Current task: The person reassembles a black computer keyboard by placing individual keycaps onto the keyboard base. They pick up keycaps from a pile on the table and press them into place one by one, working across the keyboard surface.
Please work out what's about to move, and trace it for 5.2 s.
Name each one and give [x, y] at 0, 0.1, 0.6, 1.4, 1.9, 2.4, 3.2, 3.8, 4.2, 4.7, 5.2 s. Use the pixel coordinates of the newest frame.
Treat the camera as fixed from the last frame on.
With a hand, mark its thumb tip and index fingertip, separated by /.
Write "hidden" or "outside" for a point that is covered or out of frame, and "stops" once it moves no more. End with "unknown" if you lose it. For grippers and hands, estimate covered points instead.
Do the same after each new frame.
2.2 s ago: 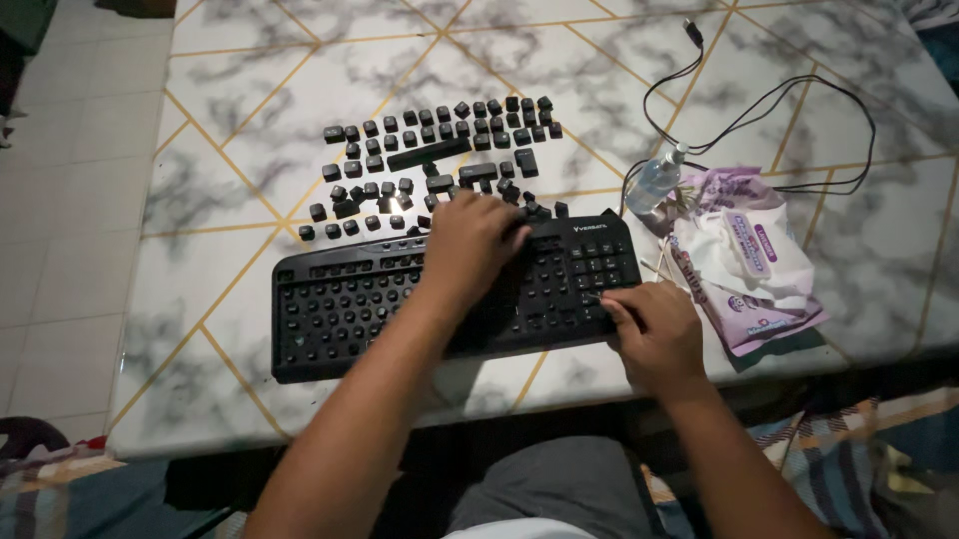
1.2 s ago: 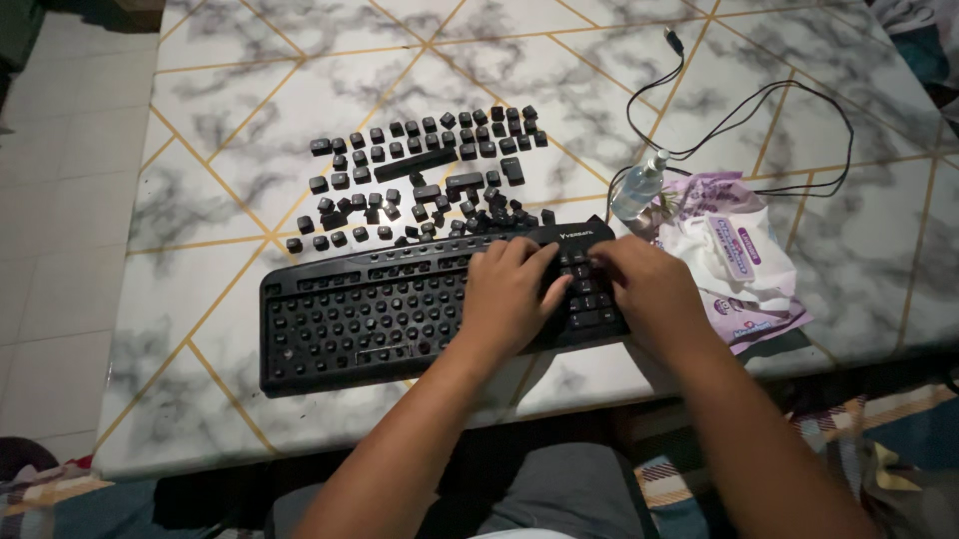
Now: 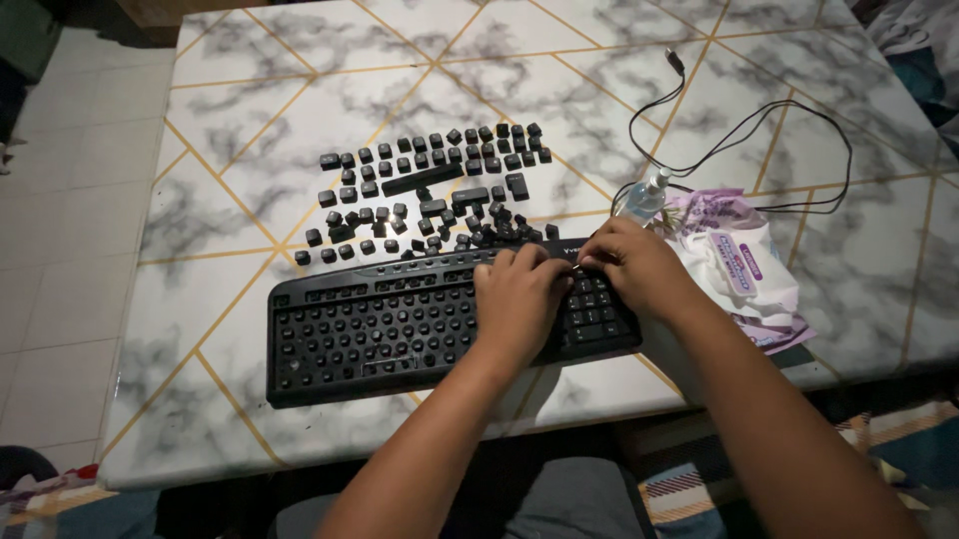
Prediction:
thin metal prying tool: [578, 265] [576, 267] [585, 254] [589, 256] [584, 253] [594, 257] [601, 255] [601, 256] [597, 263] stops
small black keycap: [571, 274] [570, 274] [564, 263] [519, 220] [517, 220] hidden hidden hidden hidden hidden hidden
small black keycap: [585, 269] [585, 269] [585, 269] [585, 269] [586, 269] [586, 268] [549, 241] [510, 217] hidden hidden hidden
left hand: [567, 284]/[565, 271] [566, 281]/[565, 269] [562, 273]/[561, 268] [501, 231]/[517, 219] [583, 280]/[578, 260] [585, 280]/[582, 267] [548, 248]/[547, 244] [500, 228]/[510, 218] [592, 283]/[588, 259] [586, 284]/[584, 270] [583, 286]/[585, 263]
right hand: [589, 264]/[585, 257] [592, 268]/[583, 259] [594, 254]/[591, 251] [604, 258]/[602, 248] [619, 276]/[597, 257] [601, 255]/[597, 251] [614, 259]/[610, 248] [634, 272]/[607, 251] [605, 264]/[604, 254] stops

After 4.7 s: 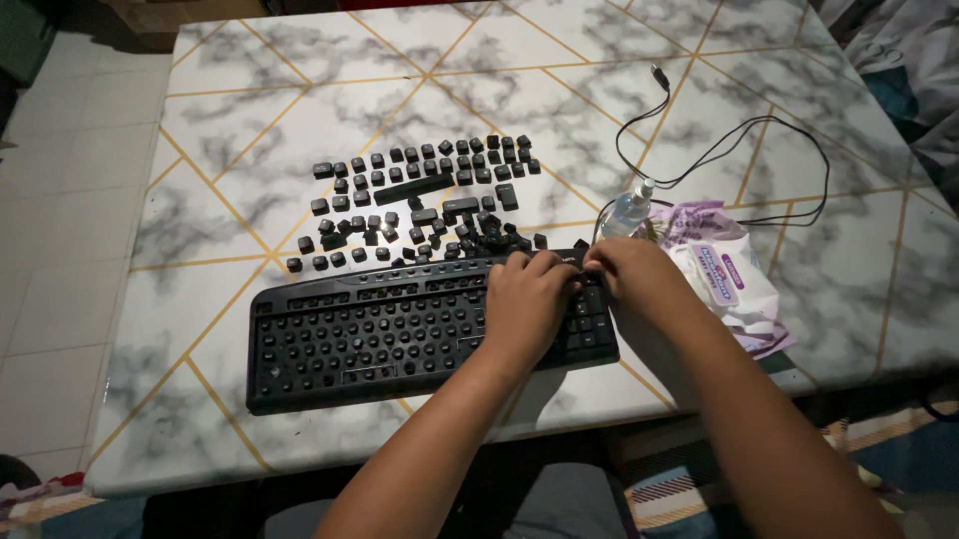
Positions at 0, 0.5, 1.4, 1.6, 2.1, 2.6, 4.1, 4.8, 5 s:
thin metal prying tool: [583, 271] [583, 272] [583, 272] [582, 273] [580, 276] [580, 275] [609, 272] [597, 268] [597, 270]
small black keycap: [581, 277] [580, 279] [581, 280] [575, 271] [498, 231] hidden hidden hidden hidden
left hand: [576, 289]/[574, 275] [572, 290]/[575, 268] [581, 288]/[578, 271] [576, 278]/[572, 262] [503, 239]/[499, 227] [541, 263]/[537, 254] [579, 301]/[574, 280] [586, 302]/[586, 274] [586, 303]/[589, 274]
right hand: [588, 265]/[591, 261] [591, 265]/[592, 262] [591, 268]/[592, 265] [589, 269]/[592, 265] [589, 268]/[592, 266] [589, 268]/[593, 265] [624, 286]/[620, 266] [619, 277]/[601, 258] [620, 281]/[602, 260]

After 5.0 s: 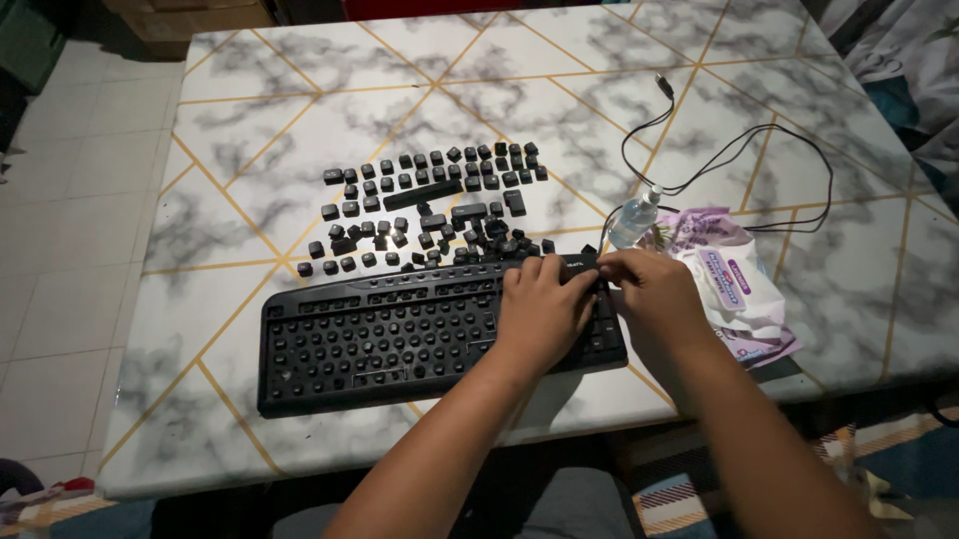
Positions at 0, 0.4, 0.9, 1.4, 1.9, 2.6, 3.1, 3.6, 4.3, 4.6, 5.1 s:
right hand: [624, 281]/[605, 261] [610, 263]/[617, 258] [607, 268]/[616, 263] [610, 265]/[621, 266] [613, 271]/[619, 268] [606, 271]/[608, 275] [608, 264]/[610, 272] [614, 261]/[611, 272] [615, 262]/[611, 269] [601, 271]/[601, 263] [603, 262]/[604, 264]

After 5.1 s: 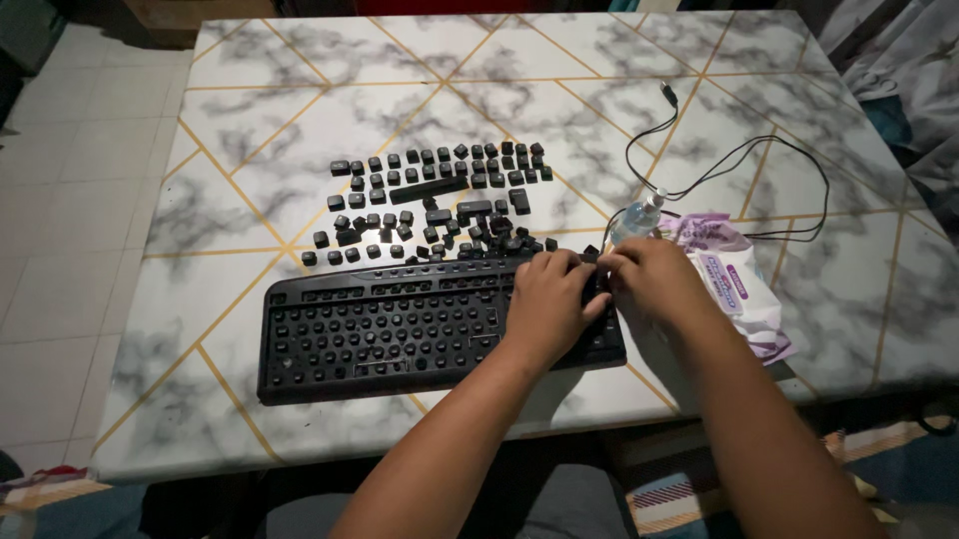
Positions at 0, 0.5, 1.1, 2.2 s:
right hand: [608, 263]/[608, 265] [611, 255]/[613, 270] [604, 277]/[603, 271] [603, 300]/[605, 293]

